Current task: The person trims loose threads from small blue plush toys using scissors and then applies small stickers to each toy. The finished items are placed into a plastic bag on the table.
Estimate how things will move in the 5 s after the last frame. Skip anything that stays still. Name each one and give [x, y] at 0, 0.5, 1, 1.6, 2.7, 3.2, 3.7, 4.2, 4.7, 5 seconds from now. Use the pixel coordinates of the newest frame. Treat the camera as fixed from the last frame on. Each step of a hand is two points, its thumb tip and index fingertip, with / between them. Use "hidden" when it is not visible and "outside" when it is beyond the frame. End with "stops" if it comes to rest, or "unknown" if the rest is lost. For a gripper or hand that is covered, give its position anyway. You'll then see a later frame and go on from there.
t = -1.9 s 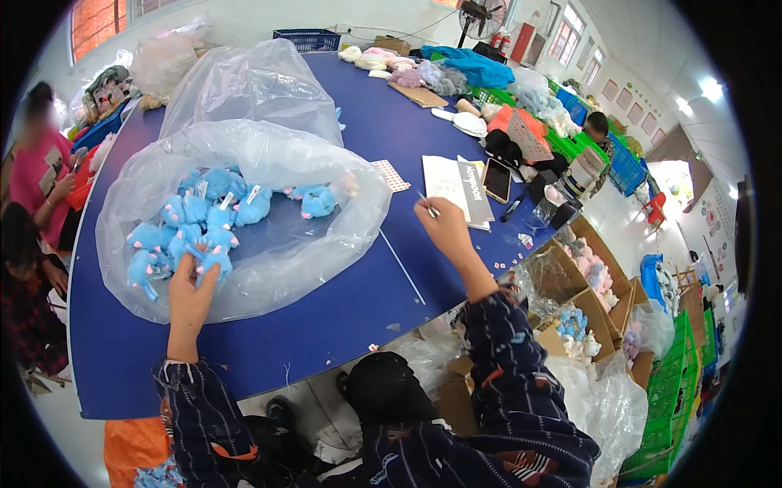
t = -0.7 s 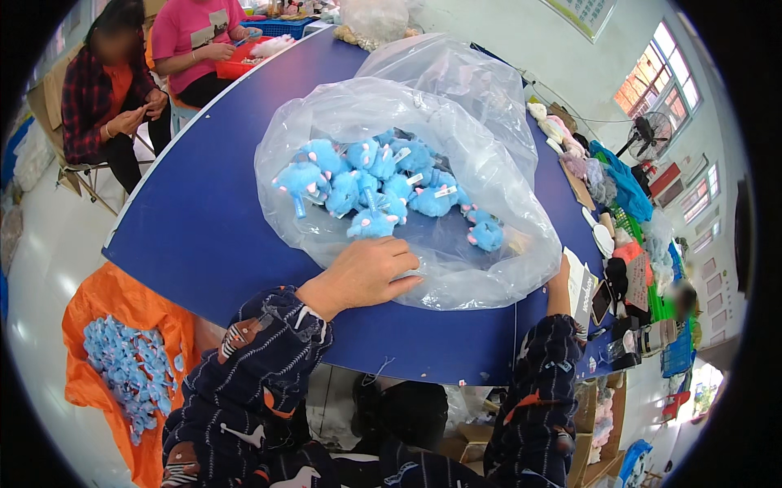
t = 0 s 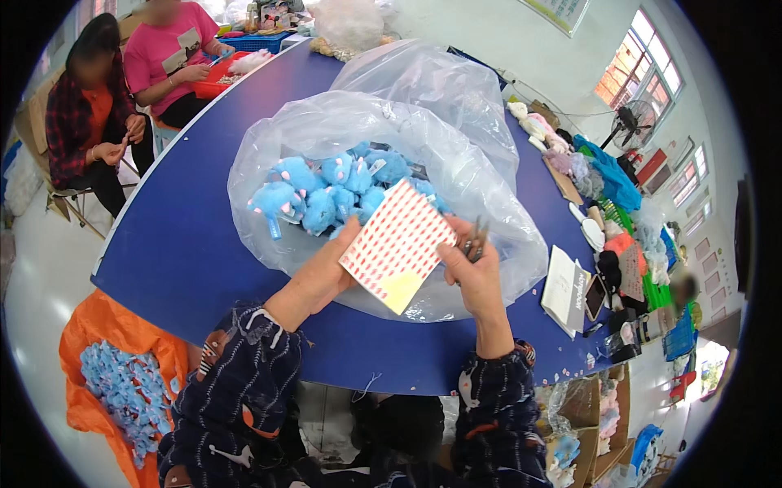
small metal thread scissors: [475, 242] [477, 242] [449, 268] [409, 301] [431, 300] [443, 291] [437, 278] [471, 360] [440, 301] [422, 266]
sheet of red and white stickers: [398, 245] [401, 229] [383, 241] [395, 248] [437, 258] stops
small blue plush toy: [345, 241] [345, 241] [345, 241] [345, 241] [388, 272] [388, 272] [389, 268] [457, 353] hidden hidden
left hand: [357, 218]/[387, 228] [383, 265]/[391, 256] [384, 271]/[386, 267] [390, 285]/[393, 278] [385, 285]/[389, 250] [384, 280]/[386, 253] [371, 275]/[373, 241] [344, 261]/[358, 238] [351, 244]/[351, 238] [329, 220]/[329, 217]
right hand: [447, 247]/[451, 222] [448, 238]/[450, 225] [416, 273]/[418, 250] [408, 288]/[401, 264] [414, 278]/[416, 262] [413, 278]/[418, 253] [413, 272]/[414, 255] [459, 358]/[459, 351] [607, 426]/[608, 420] [484, 300]/[481, 289]

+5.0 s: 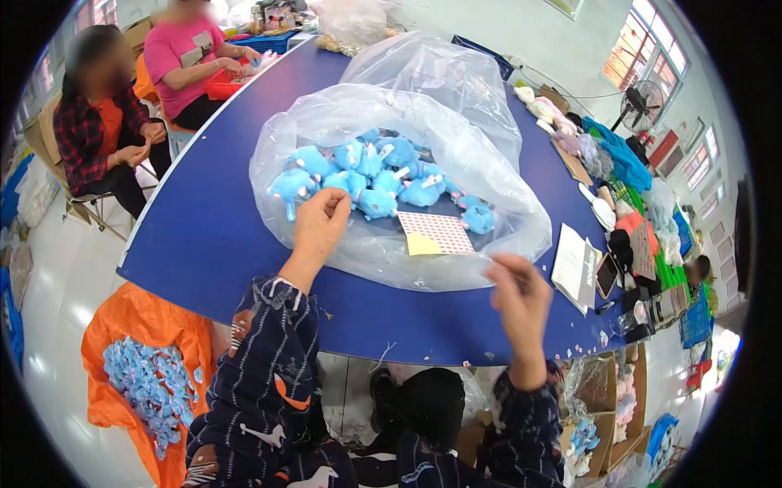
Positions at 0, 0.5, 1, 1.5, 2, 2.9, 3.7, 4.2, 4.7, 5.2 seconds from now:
small metal thread scissors: [437, 241] [408, 194] [426, 220] [432, 226] [441, 215] [431, 219] [437, 217] [435, 218] [438, 223] [445, 218]
small blue plush toy: [378, 204] [383, 191] [385, 221] [386, 219] [392, 239] [377, 212] hidden hidden hidden hidden
small blue plush toy: [340, 185] [340, 185] [340, 185] [340, 185] [340, 185] [340, 185] [348, 189] [385, 206] [386, 206] [390, 216]
left hand: [349, 202]/[349, 200] [361, 211]/[357, 192] [392, 227]/[384, 199] [385, 229]/[389, 205] [392, 244]/[399, 223] [373, 224]/[358, 167] [350, 206]/[339, 171] [379, 225]/[377, 188] [381, 217]/[373, 181] [384, 227]/[387, 195]
right hand: [497, 271]/[494, 261] [385, 203]/[393, 193] [413, 214]/[396, 224] [399, 232]/[406, 216] [408, 220]/[412, 213] [405, 224]/[406, 217] [412, 215]/[405, 214] [409, 216]/[406, 211] [410, 222]/[412, 209] [420, 215]/[418, 210]

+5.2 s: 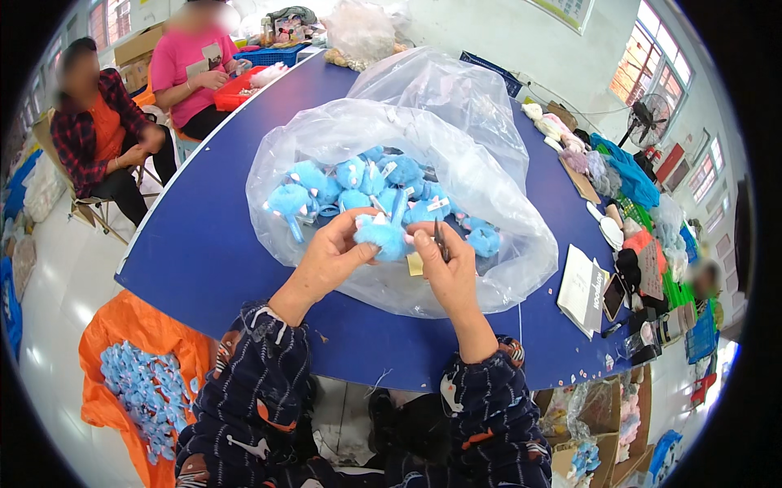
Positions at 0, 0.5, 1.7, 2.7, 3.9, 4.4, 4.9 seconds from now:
small metal thread scissors: [441, 242] [451, 246] [425, 245] [426, 241] [426, 243] [422, 248] [440, 250]
small blue plush toy: [384, 238] [397, 269] [381, 270] [379, 231] hidden hidden hidden
small blue plush toy: [288, 201] [288, 201] [288, 201] [288, 201] [384, 235] [384, 238] [378, 243]
left hand: [378, 250]/[382, 216] [388, 280]/[400, 253] [384, 245]/[376, 262] [371, 238]/[368, 208] [364, 231]/[374, 206] [382, 241]/[373, 223] [365, 233]/[369, 206]
right hand: [415, 238]/[413, 233] [417, 234]/[417, 237] [393, 254]/[404, 259] [396, 248]/[402, 232] [396, 248]/[400, 222] [396, 246]/[399, 236] [413, 242]/[412, 236]

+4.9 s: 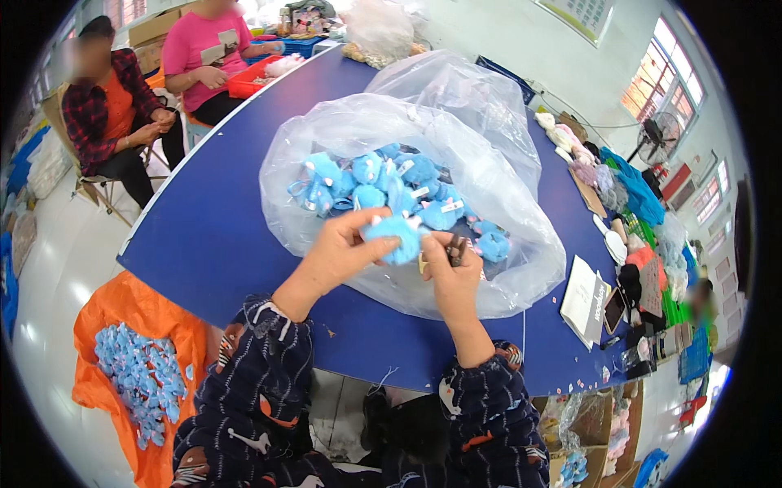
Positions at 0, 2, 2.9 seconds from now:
small metal thread scissors: [456, 250] [464, 240] [474, 240]
small blue plush toy: [323, 168] [407, 233] [419, 251]
left hand: [384, 227]/[387, 200] [402, 242]/[399, 214] [411, 262]/[422, 235]
right hand: [430, 240]/[428, 235] [429, 245]/[433, 225] [441, 235]/[441, 243]

